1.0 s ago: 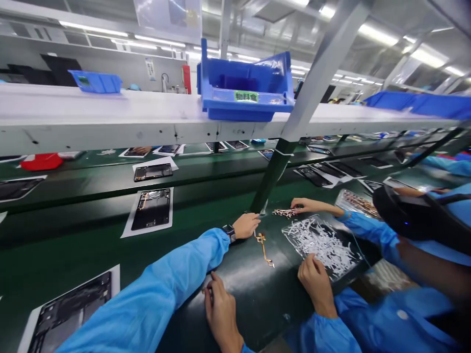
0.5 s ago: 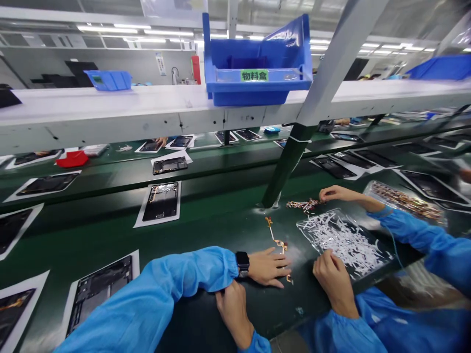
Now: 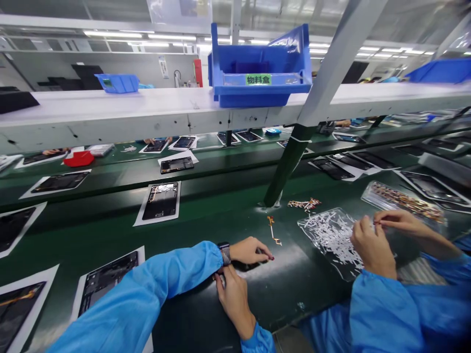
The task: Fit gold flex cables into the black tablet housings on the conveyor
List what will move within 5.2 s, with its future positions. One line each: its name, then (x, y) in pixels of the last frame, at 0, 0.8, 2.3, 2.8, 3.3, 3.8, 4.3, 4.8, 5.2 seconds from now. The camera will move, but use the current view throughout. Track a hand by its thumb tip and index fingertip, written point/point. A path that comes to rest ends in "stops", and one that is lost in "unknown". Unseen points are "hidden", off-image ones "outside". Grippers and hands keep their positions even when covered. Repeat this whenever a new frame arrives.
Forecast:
black tablet housing on white sheet: (109, 284) (109, 284) (109, 315) (125, 317) (190, 278) stops
gold flex cable: hidden (216, 278) (221, 269) (221, 266) (231, 267) (217, 271) (207, 269) (196, 259) (188, 262)
gold flex cable: (265, 255) (256, 253) (244, 258) stops
left hand: (268, 261)/(272, 262) (253, 250)/(249, 252) (129, 263)/(127, 257) (146, 255)/(149, 254) (223, 265)/(226, 260) (213, 279)/(215, 284) (207, 278)/(209, 279) (191, 287)/(196, 267) (177, 279)/(181, 271)

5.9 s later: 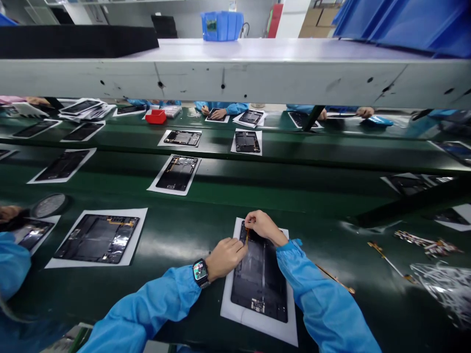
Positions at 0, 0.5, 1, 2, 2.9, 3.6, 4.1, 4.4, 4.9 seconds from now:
left hand: (244, 249)/(246, 248) (241, 250)/(246, 247) (243, 252)/(245, 251) (244, 254)/(248, 253) (246, 256)/(248, 255) (249, 262)/(249, 254) (245, 264)/(249, 255) (242, 260)/(245, 255) (237, 258)/(240, 249)
right hand: (247, 224)/(247, 225) (245, 225)/(253, 222) (247, 228)/(254, 222) (248, 227)/(254, 223) (247, 228)/(255, 222) (255, 224)/(254, 223) (265, 246)/(263, 248) (257, 254)/(252, 253) (246, 257)/(245, 259)

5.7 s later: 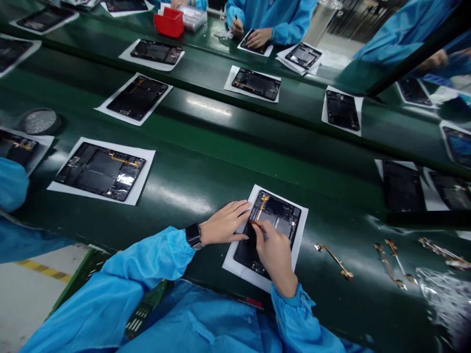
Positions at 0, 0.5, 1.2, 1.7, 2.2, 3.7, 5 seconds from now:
black tablet housing on white sheet: (267, 235) (267, 235) (269, 236) (265, 234) (276, 136) (217, 113) (217, 113)
black tablet housing on white sheet: (403, 186) (403, 186) (403, 186) (403, 186) (403, 186) (274, 238) (271, 246)
gold flex cable: (260, 211) (259, 209) (202, 103) stops
gold flex cable: (334, 258) (334, 258) (334, 258) (317, 246) (319, 247) (346, 278) (356, 293)
left hand: (248, 238)/(255, 213) (248, 240)/(256, 212) (270, 206)/(273, 197) (270, 189)/(268, 191) (310, 115)/(303, 113) (258, 285)/(267, 280) (272, 205)/(269, 206)
right hand: (255, 225)/(252, 224) (258, 225)/(258, 226) (327, 232)/(317, 239) (334, 250)/(331, 246) (353, 275)/(348, 275) (406, 313)/(395, 304) (396, 322)/(379, 306)

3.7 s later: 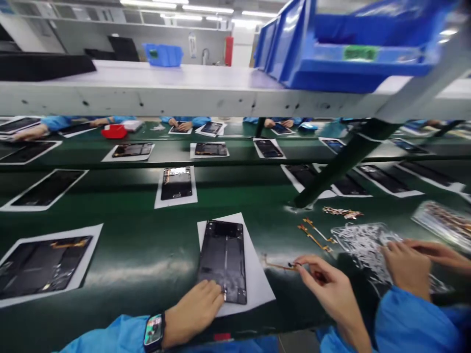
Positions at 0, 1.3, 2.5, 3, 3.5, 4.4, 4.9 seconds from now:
black tablet housing on white sheet: (223, 260) (233, 272) (237, 264) stops
gold flex cable: (280, 266) (282, 272) (222, 237) (224, 237) (224, 239) (223, 241) (223, 243)
left hand: (215, 315)/(223, 304) (215, 231)/(213, 233) (215, 244)/(215, 248) (217, 251)/(220, 250) (217, 252)/(222, 249) (220, 254)/(224, 252) (220, 256)/(223, 254)
right hand: (298, 266)/(297, 265) (284, 275)/(281, 270) (224, 224)/(223, 226) (222, 227)/(224, 224) (221, 229)/(224, 222) stops

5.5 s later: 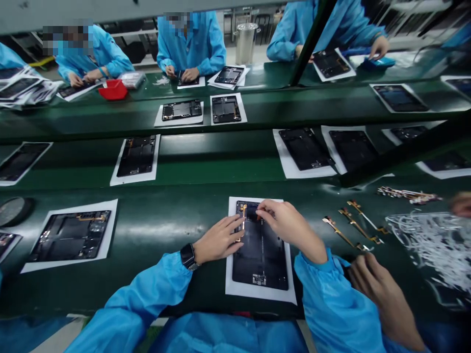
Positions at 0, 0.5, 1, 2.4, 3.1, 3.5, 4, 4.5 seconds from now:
gold flex cable: (244, 220) (228, 221) (208, 228) (169, 223) (166, 219) (156, 228) (163, 230) (115, 157)
left hand: (241, 244)/(246, 233) (239, 249)/(245, 236) (235, 249)/(241, 228) (235, 249)/(238, 232) (235, 250)/(239, 232) (236, 251)/(238, 230) (237, 251)/(238, 230) (241, 220)/(244, 210)
right hand: (260, 211)/(258, 214) (258, 235)/(255, 234) (250, 238)/(245, 237) unknown

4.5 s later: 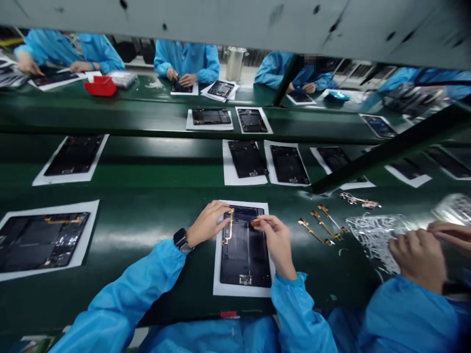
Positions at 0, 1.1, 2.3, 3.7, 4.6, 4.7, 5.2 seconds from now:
black tablet housing on white sheet: (245, 245) (186, 152) (144, 155) stops
black tablet housing on white sheet: (247, 159) (247, 159) (252, 248) (248, 248) stops
gold flex cable: (313, 232) (302, 222) (296, 276) (232, 222) stops
left hand: (231, 221)/(234, 212) (218, 149)/(213, 145) (255, 296)/(248, 288) (231, 241)/(234, 238) stops
right hand: (260, 220)/(257, 220) (293, 217)/(295, 220) (309, 264)/(308, 261) (230, 212)/(234, 206) stops

